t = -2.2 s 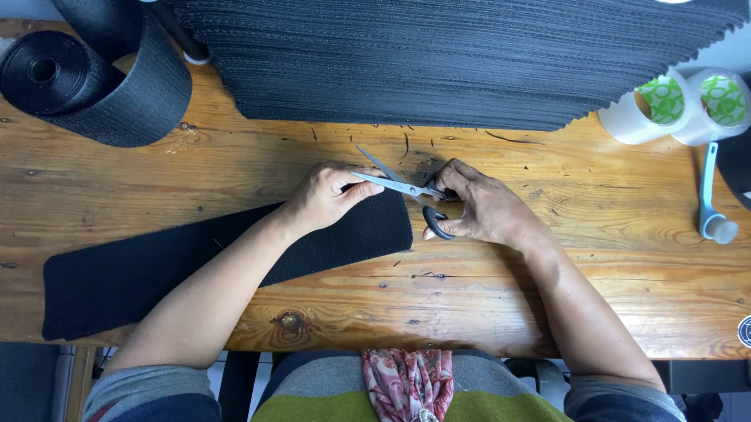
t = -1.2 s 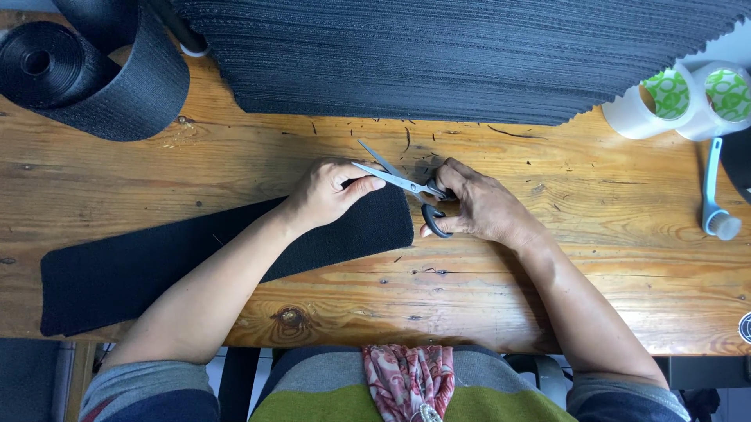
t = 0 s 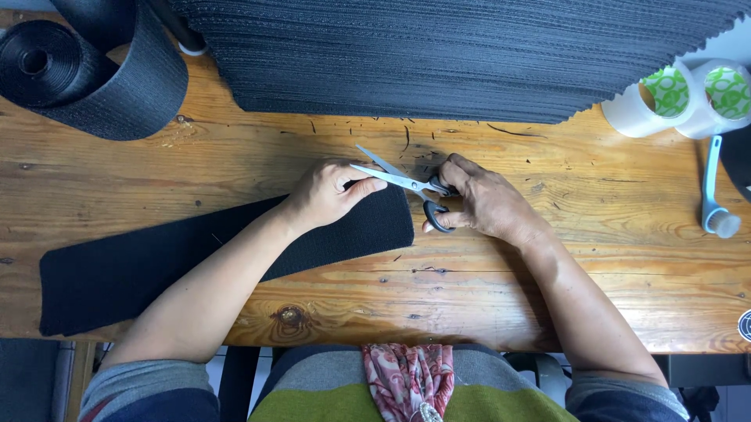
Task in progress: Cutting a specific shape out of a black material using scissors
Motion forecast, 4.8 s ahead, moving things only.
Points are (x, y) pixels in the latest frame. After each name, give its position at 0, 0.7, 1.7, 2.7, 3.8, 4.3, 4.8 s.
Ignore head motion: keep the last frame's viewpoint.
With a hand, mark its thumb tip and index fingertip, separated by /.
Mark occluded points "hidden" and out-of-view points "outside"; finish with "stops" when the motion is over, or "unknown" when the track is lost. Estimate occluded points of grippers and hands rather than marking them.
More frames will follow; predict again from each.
black-handled scissors: (417, 186) (416, 187) (410, 158) (414, 161) (423, 188) (418, 197) (417, 198)
right hand: (431, 226)/(441, 188) (432, 227)/(444, 191) (400, 195)/(407, 181) (401, 199)/(412, 198) (428, 238)/(442, 208) (425, 241)/(433, 214) (426, 244)/(432, 215)

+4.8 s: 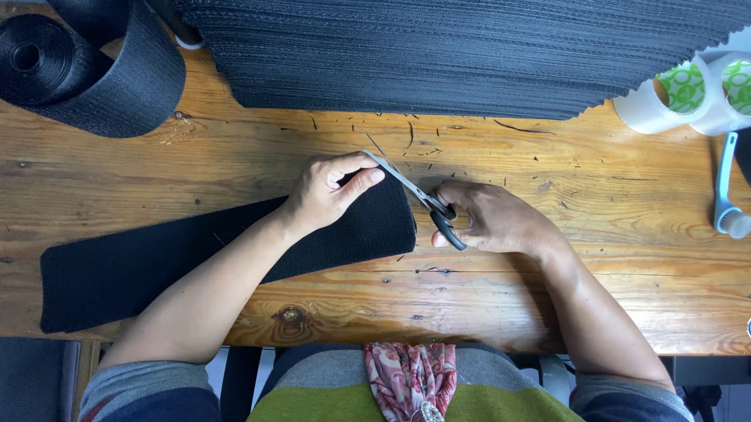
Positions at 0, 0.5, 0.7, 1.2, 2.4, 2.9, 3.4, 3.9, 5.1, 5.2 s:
right hand: (430, 244)/(436, 213) (430, 243)/(438, 216) (430, 242)/(437, 218) (425, 239)/(431, 213) (425, 235)/(441, 206) (427, 236)/(445, 207) (428, 234)/(447, 204) (431, 229)/(451, 205) stops

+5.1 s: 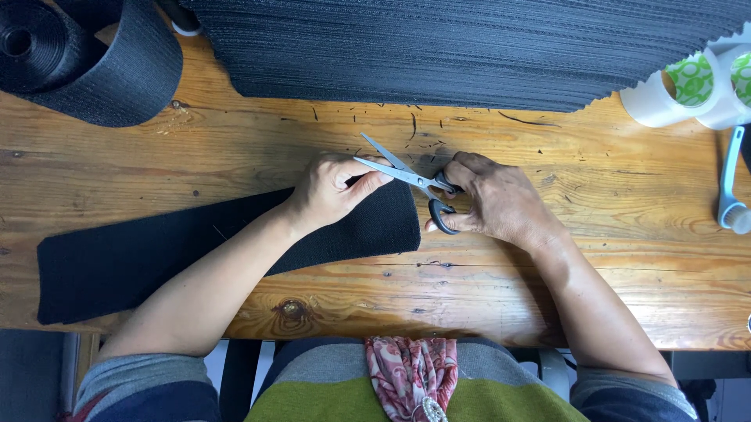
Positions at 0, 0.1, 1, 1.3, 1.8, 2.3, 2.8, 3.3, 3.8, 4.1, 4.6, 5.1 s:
black-handled scissors: (421, 182) (421, 182) (422, 177) (447, 153) (430, 176) (430, 192) (428, 192) stops
right hand: (433, 227)/(455, 194) (434, 226)/(455, 194) (436, 212)/(457, 196) (435, 198)/(452, 185) (428, 219)/(441, 209) (435, 237)/(445, 215) (438, 241)/(447, 210) (441, 236)/(442, 202) (438, 239)/(440, 209) (437, 238)/(447, 210) (436, 232)/(449, 208) (435, 232)/(448, 207)

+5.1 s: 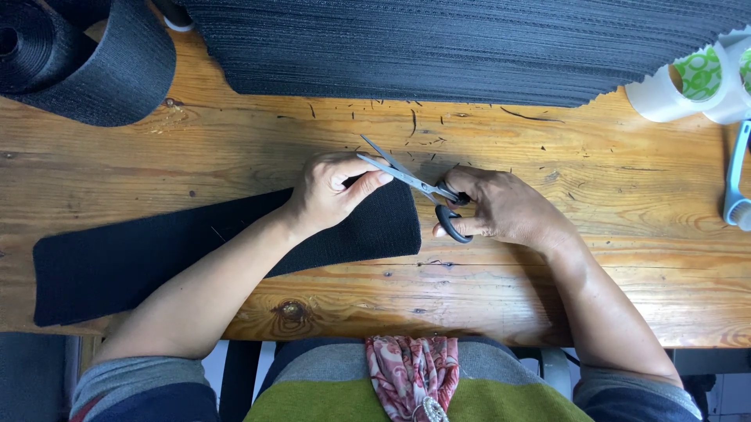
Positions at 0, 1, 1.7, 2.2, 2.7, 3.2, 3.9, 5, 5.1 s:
black-handled scissors: (425, 188) (420, 185) (418, 185) (443, 175) (437, 190) (435, 191) (434, 191) stops
right hand: (435, 232)/(448, 206) (429, 230)/(442, 201) (424, 231)/(438, 202) (447, 219)/(459, 198) (453, 229)/(463, 200) (454, 237)/(463, 207) (448, 234)/(459, 207) (446, 229)/(461, 211) (451, 221)/(461, 211)

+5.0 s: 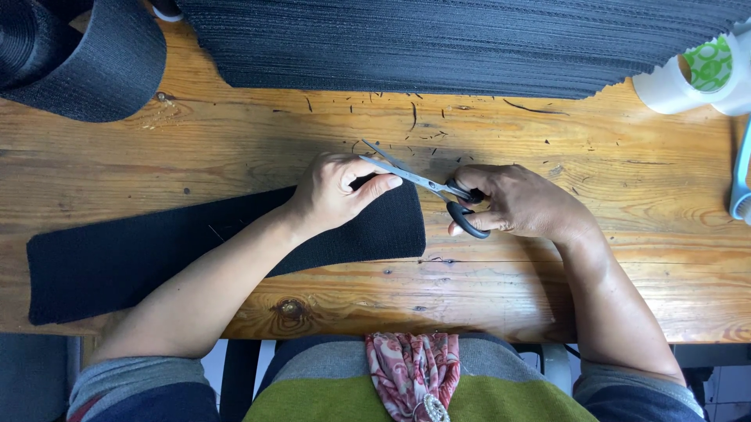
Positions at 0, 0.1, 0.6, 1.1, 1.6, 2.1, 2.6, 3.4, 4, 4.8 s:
black-handled scissors: (433, 186) (434, 181) (451, 150) (505, 146) stops
black strip with logo cutout: (218, 234) (218, 235) (217, 234) (221, 235) (293, 222) (416, 155) (421, 145) (403, 139) (374, 152) (369, 209)
plain black textured strip: hidden hidden hidden hidden hidden hidden hidden hidden (392, 140) (431, 195)
left hand: (396, 177)/(389, 181) (397, 177)/(393, 179) (393, 164)/(392, 170) (386, 155)/(386, 153) (385, 164)/(391, 122) (259, 184)/(277, 133) (227, 168)/(229, 141) (193, 114)/(207, 104) (194, 137)/(192, 105) (239, 171)/(212, 63)
right hand: (448, 226)/(463, 207) (453, 217)/(463, 207) (471, 187)/(486, 153) (476, 179)/(477, 145) (444, 176)/(445, 190) (578, 134)/(588, 152) (583, 132)/(578, 140) (573, 148)/(592, 148) (549, 171)/(567, 155) (653, 136)/(650, 129)

